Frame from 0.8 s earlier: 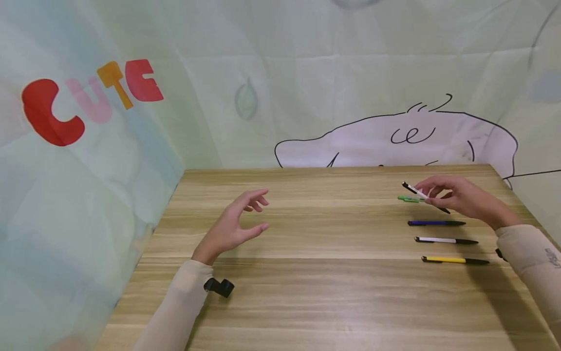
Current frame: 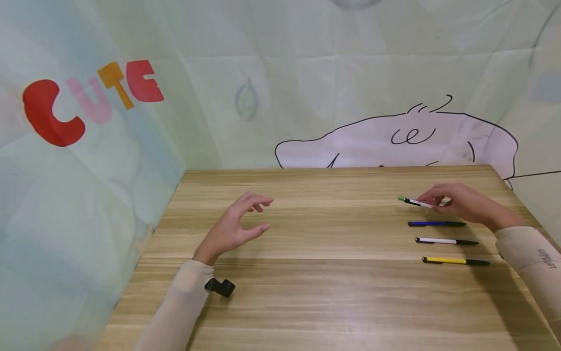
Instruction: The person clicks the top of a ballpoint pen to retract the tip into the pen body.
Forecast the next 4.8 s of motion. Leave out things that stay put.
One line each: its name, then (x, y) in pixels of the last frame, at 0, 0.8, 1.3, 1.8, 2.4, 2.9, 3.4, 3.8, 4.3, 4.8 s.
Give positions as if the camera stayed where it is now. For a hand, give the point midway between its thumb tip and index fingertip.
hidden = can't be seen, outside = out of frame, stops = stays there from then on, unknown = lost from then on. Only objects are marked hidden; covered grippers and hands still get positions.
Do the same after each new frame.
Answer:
blue ballpoint pen: (437, 223) (437, 223) (437, 223) (437, 223) (437, 223) (435, 223) (434, 223) (431, 213) (427, 208) (418, 202)
left hand: (261, 214) (262, 215) (263, 214) (264, 213) (263, 213) (264, 213) (263, 213) (266, 209) (278, 202) (291, 196)
right hand: (411, 206) (410, 213) (412, 213) (414, 211) (415, 218) (418, 223) (417, 221) (417, 215) (411, 208) (401, 203)

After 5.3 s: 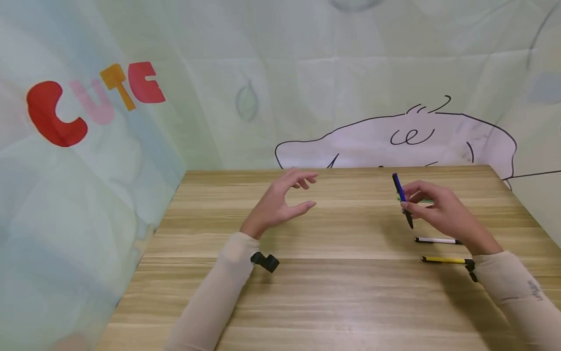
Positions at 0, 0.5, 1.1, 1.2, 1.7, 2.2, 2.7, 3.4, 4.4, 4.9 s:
blue ballpoint pen: (403, 201) (397, 197) (381, 195) (378, 194) (371, 193) (366, 193) (364, 191) (365, 191) (368, 197) (378, 199)
left hand: (306, 189) (318, 185) (335, 181) (337, 181) (349, 180) (354, 182) (355, 184) (356, 183) (332, 184) (306, 188)
right hand: (387, 201) (382, 198) (366, 194) (364, 193) (357, 192) (352, 192) (352, 192) (353, 190) (355, 197) (365, 199)

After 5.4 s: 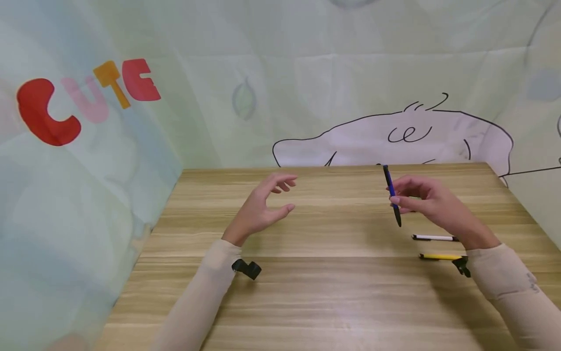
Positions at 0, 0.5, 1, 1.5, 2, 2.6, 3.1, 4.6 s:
blue ballpoint pen: (393, 196) (404, 195) (412, 201) (422, 206) (429, 211) (432, 215) (435, 220) (427, 221)
left hand: (286, 192) (272, 194) (266, 196) (261, 196) (257, 196) (256, 196) (255, 198) (260, 200)
right hand: (379, 196) (389, 195) (396, 198) (406, 204) (415, 209) (416, 214) (417, 219) (415, 219)

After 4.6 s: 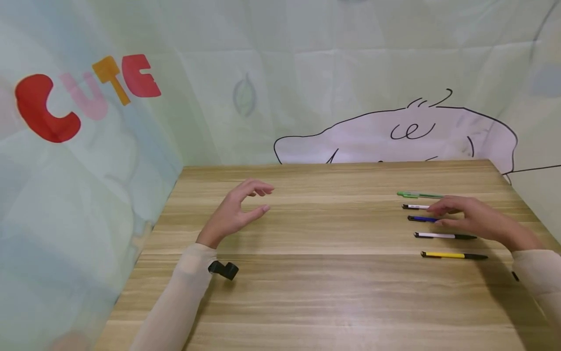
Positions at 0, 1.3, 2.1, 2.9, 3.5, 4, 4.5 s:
white and black ballpoint pen: (445, 236) (445, 236) (441, 235) (438, 221) (433, 213) (424, 204) (414, 200)
right hand: (418, 217) (419, 231) (422, 232) (420, 222) (415, 211) (405, 201) (395, 198)

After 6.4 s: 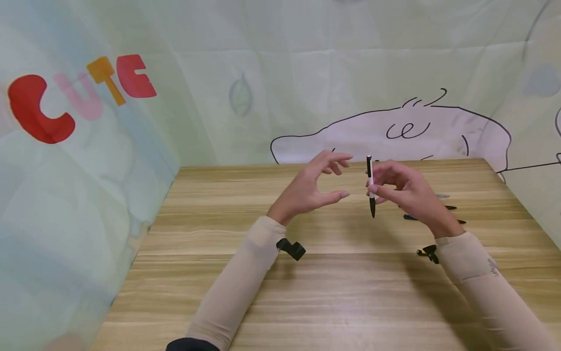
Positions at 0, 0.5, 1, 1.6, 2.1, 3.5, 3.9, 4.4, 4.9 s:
white and black ballpoint pen: (371, 186) (363, 184) (358, 183) (352, 182) (350, 181) (358, 179) (362, 181) (376, 185) (394, 191)
left hand: (338, 175) (346, 172) (348, 172) (342, 173) (342, 172) (334, 176) (320, 179) (297, 183) (285, 187)
right hand: (359, 183) (351, 182) (347, 180) (340, 178) (340, 177) (346, 176) (350, 180) (362, 184) (379, 190)

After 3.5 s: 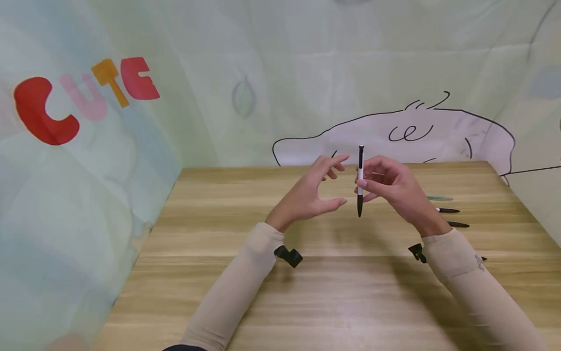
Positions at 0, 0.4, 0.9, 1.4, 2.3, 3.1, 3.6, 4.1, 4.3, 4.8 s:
white and black ballpoint pen: (360, 181) (364, 183) (378, 188) (396, 194) (421, 203) (435, 217) (439, 223) (442, 230) (443, 234) (443, 240)
left hand: (336, 178) (322, 181) (299, 185) (287, 189) (273, 193) (269, 192) stops
right hand: (348, 179) (352, 182) (364, 186) (382, 192) (405, 199) (415, 211) (418, 215) (420, 227) (421, 232) (419, 239)

